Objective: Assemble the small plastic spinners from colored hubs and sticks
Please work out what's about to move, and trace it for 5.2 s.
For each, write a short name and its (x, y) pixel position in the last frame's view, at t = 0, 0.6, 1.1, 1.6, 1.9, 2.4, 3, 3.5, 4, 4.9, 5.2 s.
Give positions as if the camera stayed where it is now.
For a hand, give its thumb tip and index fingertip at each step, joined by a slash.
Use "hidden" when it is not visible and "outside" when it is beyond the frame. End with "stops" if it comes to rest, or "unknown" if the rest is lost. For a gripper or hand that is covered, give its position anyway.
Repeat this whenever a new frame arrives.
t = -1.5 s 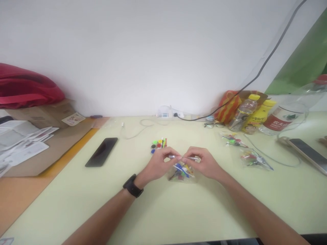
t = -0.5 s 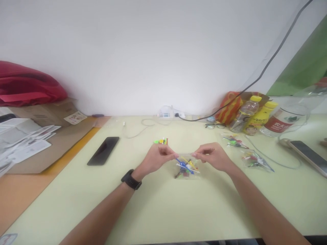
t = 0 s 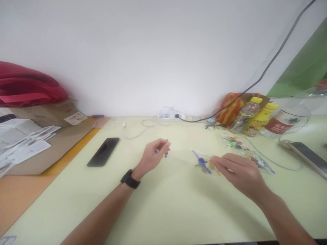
clear bag of spinner parts: (205, 163) (223, 154) (232, 156) stops
red hub: (160, 146) (160, 146) (168, 151) (177, 157) stops
yellow hub: (161, 142) (161, 142) (168, 144) (176, 151) stops
white hub: hidden (159, 151) (167, 156) (175, 163) hidden hidden hidden hidden hidden (174, 164) (175, 165)
blue hub: (156, 151) (156, 151) (161, 157) (166, 163) stops
black hub: (155, 147) (155, 147) (162, 153) (169, 159) hidden hidden hidden hidden hidden (162, 151) (162, 151)
red stick: (168, 145) (168, 145) (174, 150) (188, 173) (192, 174) (192, 172) (194, 171) (194, 172) (195, 173) (195, 172) (196, 168)
yellow stick: (165, 146) (165, 146) (170, 154) (181, 177) (187, 172) (187, 172) (187, 172) (187, 169) stops
black stick: (163, 147) (163, 147) (169, 154) (180, 165) (184, 166) stops
blue stick: hidden (166, 149) (175, 161) (185, 176) (190, 174) (191, 173) stops
green stick: hidden hidden hidden (183, 175) (188, 172) (188, 172) (188, 172) (189, 174) (189, 172) (190, 169) (190, 169)
left hand: (169, 145)/(170, 149) (154, 137)/(155, 137) (176, 158)/(176, 148) (174, 160)/(180, 153) (176, 172)/(183, 160) (181, 176)/(184, 171) (184, 180)/(188, 173) (185, 182)/(189, 175) (182, 181)/(182, 172) (169, 154)/(174, 153) (175, 161)/(177, 157)
right hand: (217, 164)/(214, 165) (221, 163)/(221, 167) (199, 172)/(192, 162) (182, 166)/(177, 150) (187, 165)/(179, 159) (193, 166)/(188, 166) (192, 161)/(190, 166) (193, 169)/(193, 170) (194, 168)/(195, 171) (199, 169)/(197, 172) (201, 167)/(199, 169)

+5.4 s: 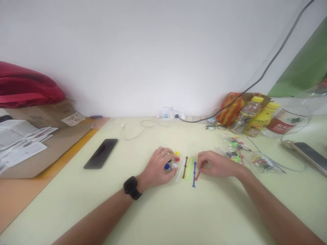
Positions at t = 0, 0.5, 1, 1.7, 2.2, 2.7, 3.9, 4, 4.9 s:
red hub: (177, 159) (177, 159) (179, 165) (178, 160) (177, 158) (180, 161) (183, 162) (183, 164) (180, 158)
red stick: (199, 171) (193, 163) (189, 155) (184, 160) (182, 162) (183, 161) (185, 166) (185, 165) (182, 158)
left hand: (176, 168)/(180, 161) (169, 158)/(177, 154) (178, 168)/(179, 167) (183, 166)/(183, 160) (180, 165)/(181, 158) (180, 164)/(181, 161) (182, 166)/(179, 161) (183, 169)/(181, 163) (179, 163)/(178, 159)
right hand: (203, 171)/(201, 173) (197, 162)/(197, 164) (192, 155)/(192, 158) (186, 165)/(180, 162) (187, 165)/(183, 165) (187, 162)/(186, 165) (189, 160)/(190, 161) (187, 162)/(189, 160) (194, 154)/(202, 174)

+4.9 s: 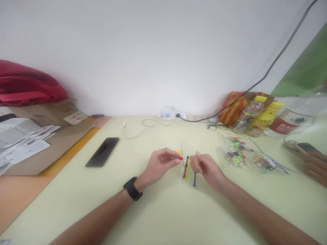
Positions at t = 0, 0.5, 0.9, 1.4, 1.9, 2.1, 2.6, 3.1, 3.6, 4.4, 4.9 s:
red hub: (181, 158) (183, 162) (180, 157) (182, 162) (182, 160) (182, 160) (183, 163) (181, 160) (162, 144) (153, 157) (155, 162)
red stick: (182, 157) (184, 162) (182, 158) (184, 160) (184, 161) (183, 160) (184, 163) (183, 161) (162, 144) (155, 160) (151, 154)
yellow stick: (188, 171) (188, 171) (188, 171) (188, 171) (188, 171) (188, 171) (188, 171) (188, 171) (188, 171) (189, 163) (187, 157)
left hand: (180, 162)/(178, 158) (182, 165)/(180, 161) (180, 160)/(178, 158) (183, 165)/(181, 161) (182, 163)/(180, 159) (182, 162)/(180, 159) (183, 165)/(182, 161) (185, 169)/(186, 156) (163, 142)/(160, 136) (155, 157)/(154, 157) (159, 150)/(159, 147)
right hand: (195, 153)/(203, 173) (187, 163)/(186, 157) (195, 150)/(203, 174) (187, 162)/(187, 159) (195, 155)/(195, 140) (194, 154)/(205, 175) (187, 161)/(189, 164) (186, 162)/(187, 162) (191, 165)/(189, 168) (192, 161)/(191, 164) (193, 157)/(193, 161)

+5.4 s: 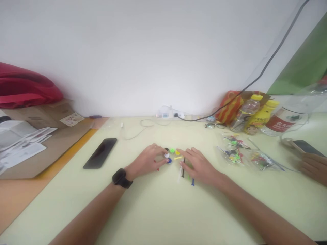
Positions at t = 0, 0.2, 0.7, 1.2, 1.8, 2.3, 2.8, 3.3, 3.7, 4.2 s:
yellow hub: (177, 152) (179, 155) (180, 157) (179, 157) (176, 155) (175, 154) (175, 156) (178, 160) (177, 164) (180, 161)
blue hub: (169, 161) (170, 159) (174, 155) (174, 155) (174, 155) (174, 155) (174, 155) (174, 155) (174, 155) hidden
yellow stick: (180, 157) (181, 159) (185, 155) (189, 156) (190, 157) (184, 157) (178, 156) (180, 160) (179, 163) (179, 165)
left hand: (169, 160)/(170, 156) (169, 159)/(172, 154) (173, 165)/(177, 159) (181, 160)/(182, 158) (179, 160)/(179, 154) (179, 161)/(178, 152) (181, 162)/(181, 154) (181, 165)/(184, 160) (177, 168)/(179, 165) (180, 165)/(180, 161)
right hand: (183, 163)/(177, 153) (183, 162)/(178, 158) (184, 158)/(182, 158) (190, 159)/(189, 159) (191, 158)/(185, 148) (190, 161)/(180, 147) (189, 161)/(176, 153) (186, 164)/(179, 159) (185, 165)/(181, 160) (189, 157)/(187, 151)

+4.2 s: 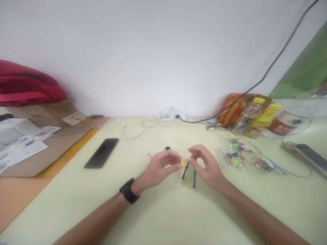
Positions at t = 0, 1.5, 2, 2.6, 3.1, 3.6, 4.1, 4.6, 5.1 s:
right hand: (191, 159)/(189, 153) (187, 165)/(186, 162) (192, 162)/(200, 177) (187, 166)/(185, 162) (196, 158)/(206, 177) (189, 163)/(192, 166) (186, 168)/(186, 154) (195, 158)/(200, 176) (185, 167)/(187, 164)

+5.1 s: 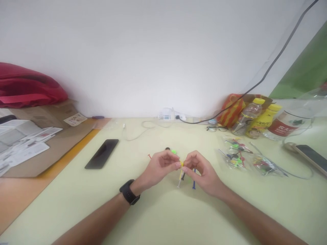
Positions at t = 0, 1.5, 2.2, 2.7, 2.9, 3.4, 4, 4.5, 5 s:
yellow hub: (182, 164) (179, 160) (182, 165) (163, 147) (154, 141) (156, 150) hidden hidden hidden
yellow stick: (181, 169) (179, 164) (183, 167) (163, 146) (154, 141) (155, 151) hidden hidden hidden
white stick: (180, 179) (180, 179) (180, 179) (180, 179) (182, 182) (180, 175) (181, 167) (179, 167) (177, 165)
left hand: (181, 166)/(178, 162) (179, 161)/(178, 159) (182, 166)/(181, 163) (158, 139)/(163, 145) (159, 143)/(158, 144) (158, 147)/(157, 147) (165, 159)/(172, 153) (169, 161)/(171, 161) (172, 158)/(174, 153)
right hand: (185, 168)/(187, 165) (191, 162)/(188, 147) (182, 172)/(187, 168) (186, 175)/(183, 176) (186, 175)/(184, 179) (185, 171)/(185, 175) (189, 164)/(188, 169) (186, 167)/(182, 169) (188, 167)/(177, 163)

